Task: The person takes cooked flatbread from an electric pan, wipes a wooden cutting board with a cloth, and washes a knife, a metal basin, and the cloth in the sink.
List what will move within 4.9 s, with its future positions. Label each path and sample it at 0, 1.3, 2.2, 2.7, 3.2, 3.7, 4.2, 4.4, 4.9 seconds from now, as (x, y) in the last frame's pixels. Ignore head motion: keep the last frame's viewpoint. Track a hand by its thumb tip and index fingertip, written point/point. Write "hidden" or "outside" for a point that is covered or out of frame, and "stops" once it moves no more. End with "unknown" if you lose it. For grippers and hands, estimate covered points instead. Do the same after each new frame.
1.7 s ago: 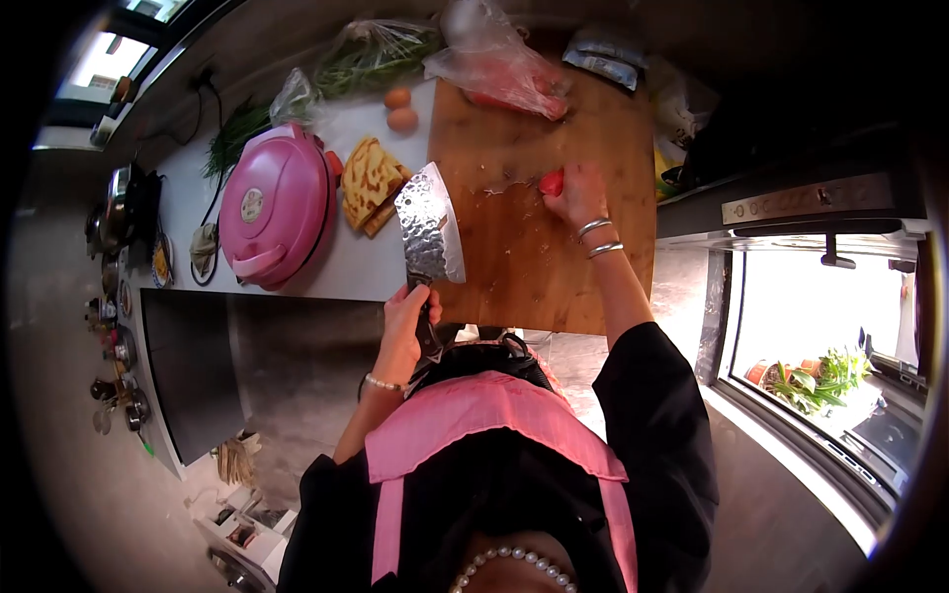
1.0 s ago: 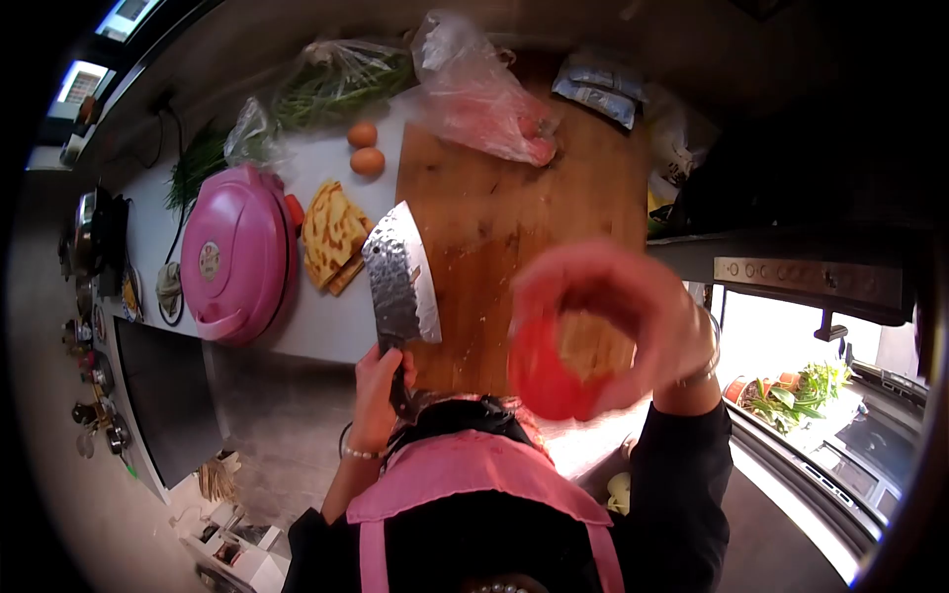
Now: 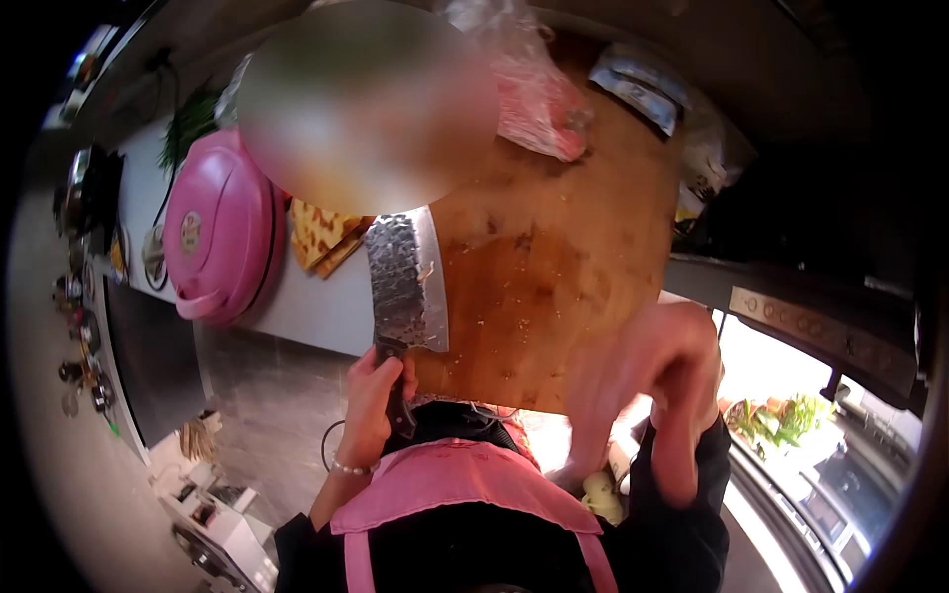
hammered steel cleaver: (405, 299) outside outside outside outside outside stops
left hand: (399, 364)/(405, 362) outside outside outside outside outside stops
right hand: (703, 435)/(626, 377) (364, 429)/(362, 428) (285, 558)/(286, 556) (286, 584)/(286, 584) outside outside outside outside outside

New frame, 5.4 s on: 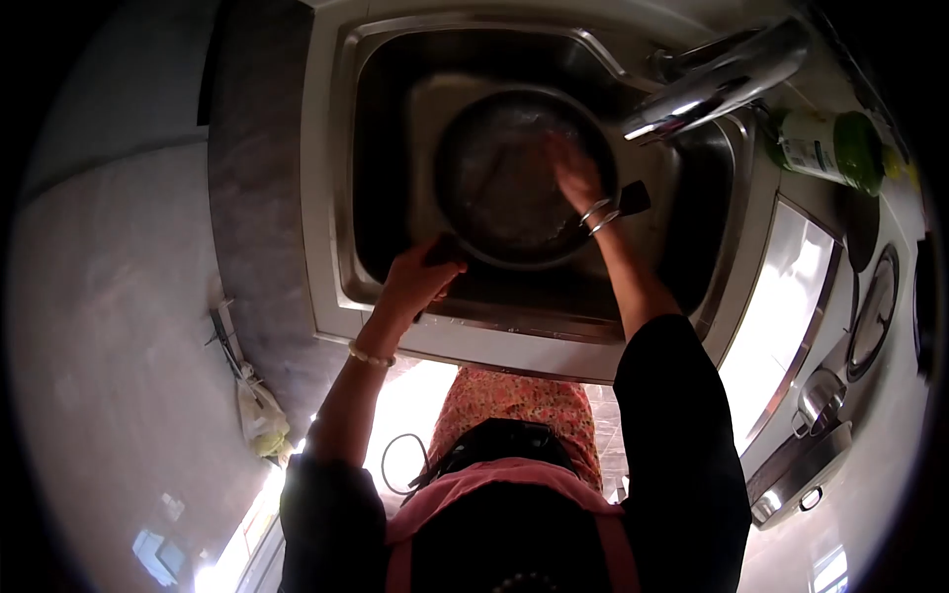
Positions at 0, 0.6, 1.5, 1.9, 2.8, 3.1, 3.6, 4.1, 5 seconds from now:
hammered steel cleaver: (467, 211) (435, 201) (404, 213) (411, 226) (377, 258) (405, 280) (460, 376) (389, 523) outside
wooden spatula: (630, 200) (630, 200) (669, 174) (507, 160) (550, 205) (609, 245) (641, 337) outside outside
left hand: (449, 265)/(454, 255) (442, 254)/(450, 231) (409, 293)/(396, 267) (414, 311)/(409, 280) (397, 309)/(396, 309) (416, 314)/(409, 331) (418, 336)/(404, 362) (289, 401)/(326, 421) outside
right hand: (551, 149)/(550, 134) (460, 214)/(444, 192) (648, 184)/(656, 172) (513, 179)/(524, 167) (578, 229)/(556, 236) (634, 300)/(621, 304) (630, 364)/(619, 374) outside outside

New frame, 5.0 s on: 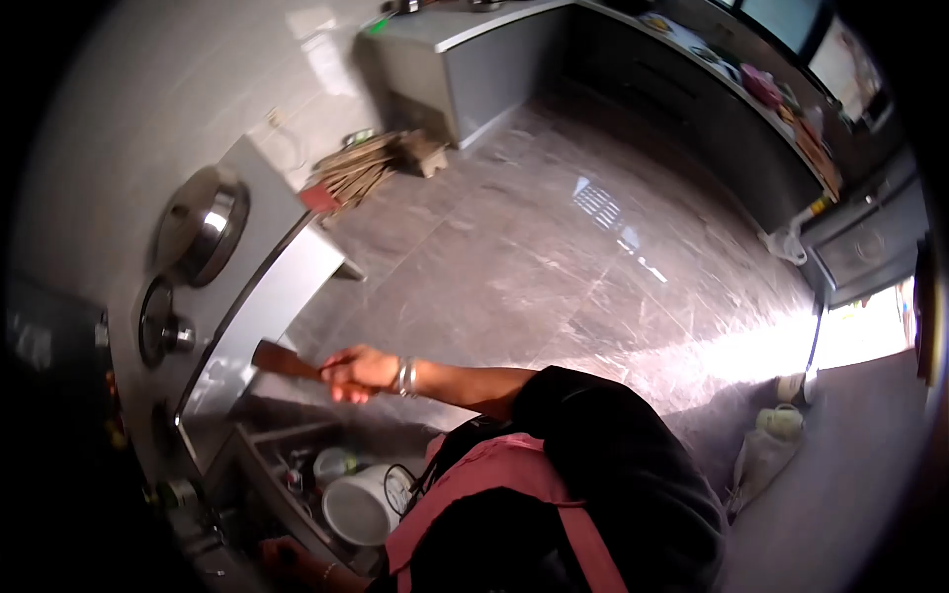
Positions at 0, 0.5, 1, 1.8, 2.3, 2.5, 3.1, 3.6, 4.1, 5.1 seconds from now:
hammered steel cleaver: (264, 384) (355, 191) (668, 64) (721, 56) (711, 48) (706, 44) (696, 47) stops
wooden spatula: (297, 366) (630, 137) (781, 189) (747, 68) (705, 45) (712, 40) (731, 26) (681, 19) (632, 17) outside
grey-green cloth: hidden (709, 57) (709, 57) (709, 57) (705, 54) (728, 39) (729, 40) (685, 33) (631, 22) outside
left hand: (261, 550)/(269, 561) (372, 206)/(370, 207) (672, 69)/(677, 71) (721, 63)/(725, 65) (715, 55)/(718, 56) (710, 51)/(713, 52) (698, 52)/(697, 55) (681, 30)/(683, 29) (620, 20)/(623, 20) outside
right hand: (328, 375)/(323, 377) (645, 156)/(635, 156) (785, 195)/(780, 192) (746, 72)/(746, 74) (709, 51)/(709, 53) (734, 38)/(733, 37) (732, 35)/(730, 33) (694, 26)/(689, 19) (651, 21)/(640, 12) outside

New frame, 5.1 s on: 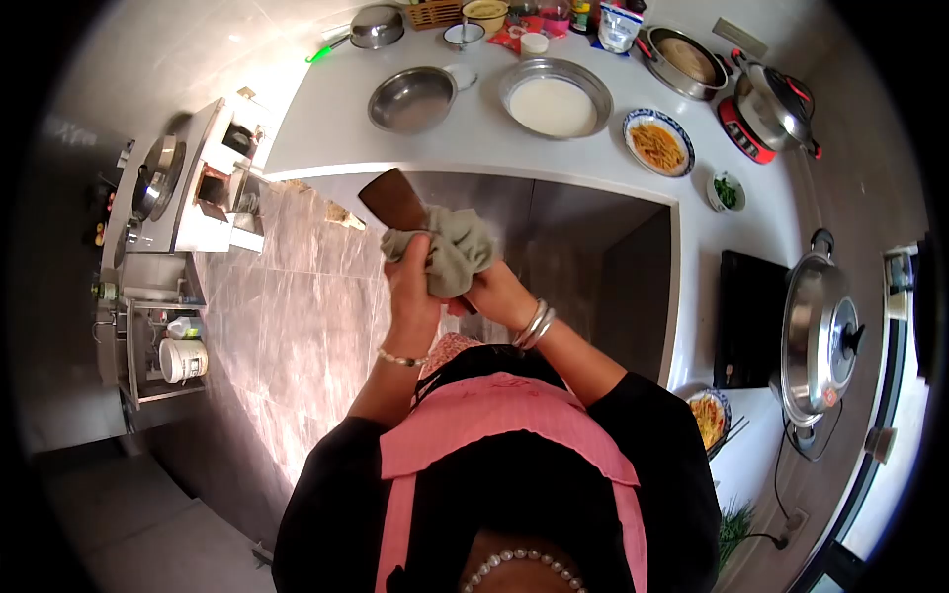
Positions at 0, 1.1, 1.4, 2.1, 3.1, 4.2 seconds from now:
wooden spatula: (403, 212) outside outside hidden hidden hidden
grey-green cloth: (445, 248) (279, 193) (288, 172) (251, 250) outside outside
left hand: (423, 239)/(422, 228) (285, 231)/(285, 226) (290, 220)/(291, 216) (261, 272)/(269, 258) outside outside
right hand: (451, 280)/(440, 268) outside outside (285, 129)/(278, 137) outside outside

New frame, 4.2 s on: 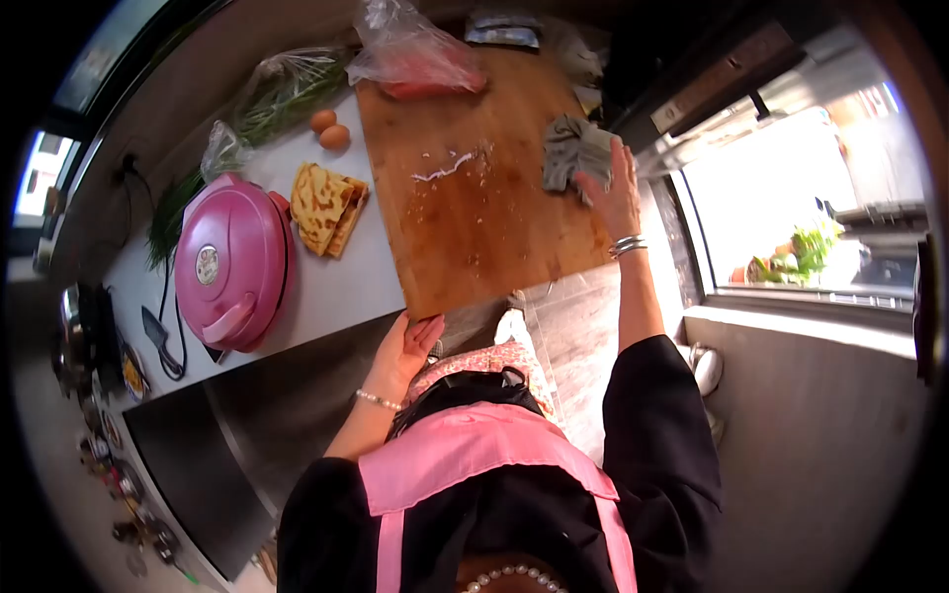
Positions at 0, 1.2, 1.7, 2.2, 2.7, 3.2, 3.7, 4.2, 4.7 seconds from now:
grey-green cloth: (574, 156) (486, 130) (454, 222) (518, 161) (577, 182) (454, 158) (455, 269) (483, 199) (545, 211)
left hand: (409, 314)/(419, 308) (423, 313)/(424, 301) (424, 313)/(424, 300) (424, 309)/(424, 298) (432, 319)/(452, 307) (470, 287)/(498, 283) (470, 286)/(499, 283) (474, 281)/(505, 279) (476, 282)/(504, 276)
right hand: (581, 175)/(615, 139) (485, 135)/(481, 105) (472, 212)/(450, 220) (533, 181)/(524, 155) (582, 196)/(575, 168) (457, 138)/(438, 116) (472, 259)/(448, 275) (511, 212)/(488, 192) (565, 221)/(554, 195)

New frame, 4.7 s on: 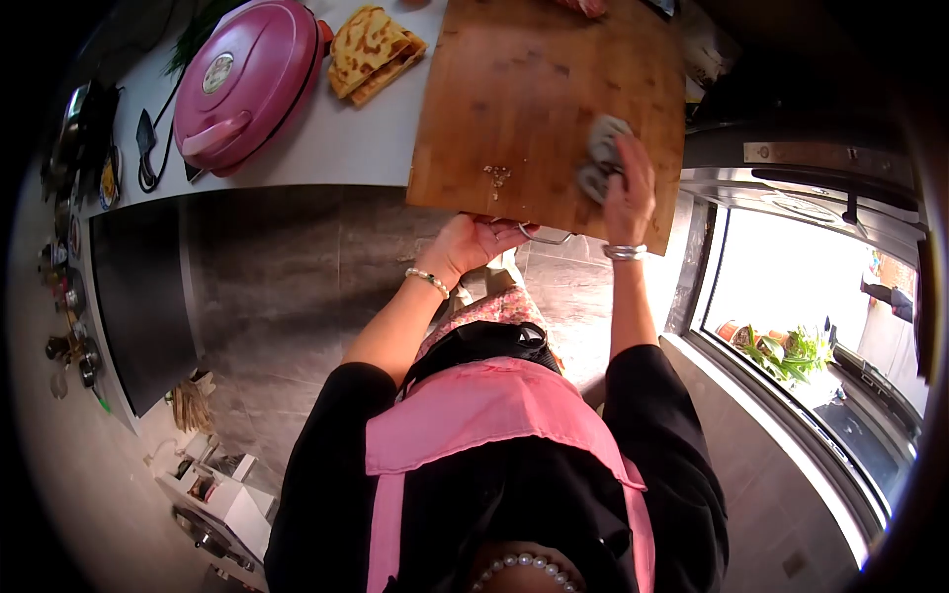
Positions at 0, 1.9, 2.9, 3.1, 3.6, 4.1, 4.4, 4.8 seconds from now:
grey-green cloth: (602, 156) (498, 222) (488, 248) (569, 299) (564, 532) (465, 583) (469, 584) (565, 558)
left hand: (488, 194)/(521, 203) (466, 216)/(484, 217) (443, 230)/(459, 237) (492, 265)/(508, 281) (557, 436)/(565, 452) (582, 540)/(580, 551) (598, 536)/(597, 547) (603, 435)/(614, 457)
right hand: (618, 178)/(622, 144) (520, 229)/(508, 197) (511, 245)/(486, 209) (596, 304)/(567, 274) (574, 541)/(584, 525) (460, 588)/(473, 589) (468, 590)/(478, 592) (568, 563)/(580, 558)

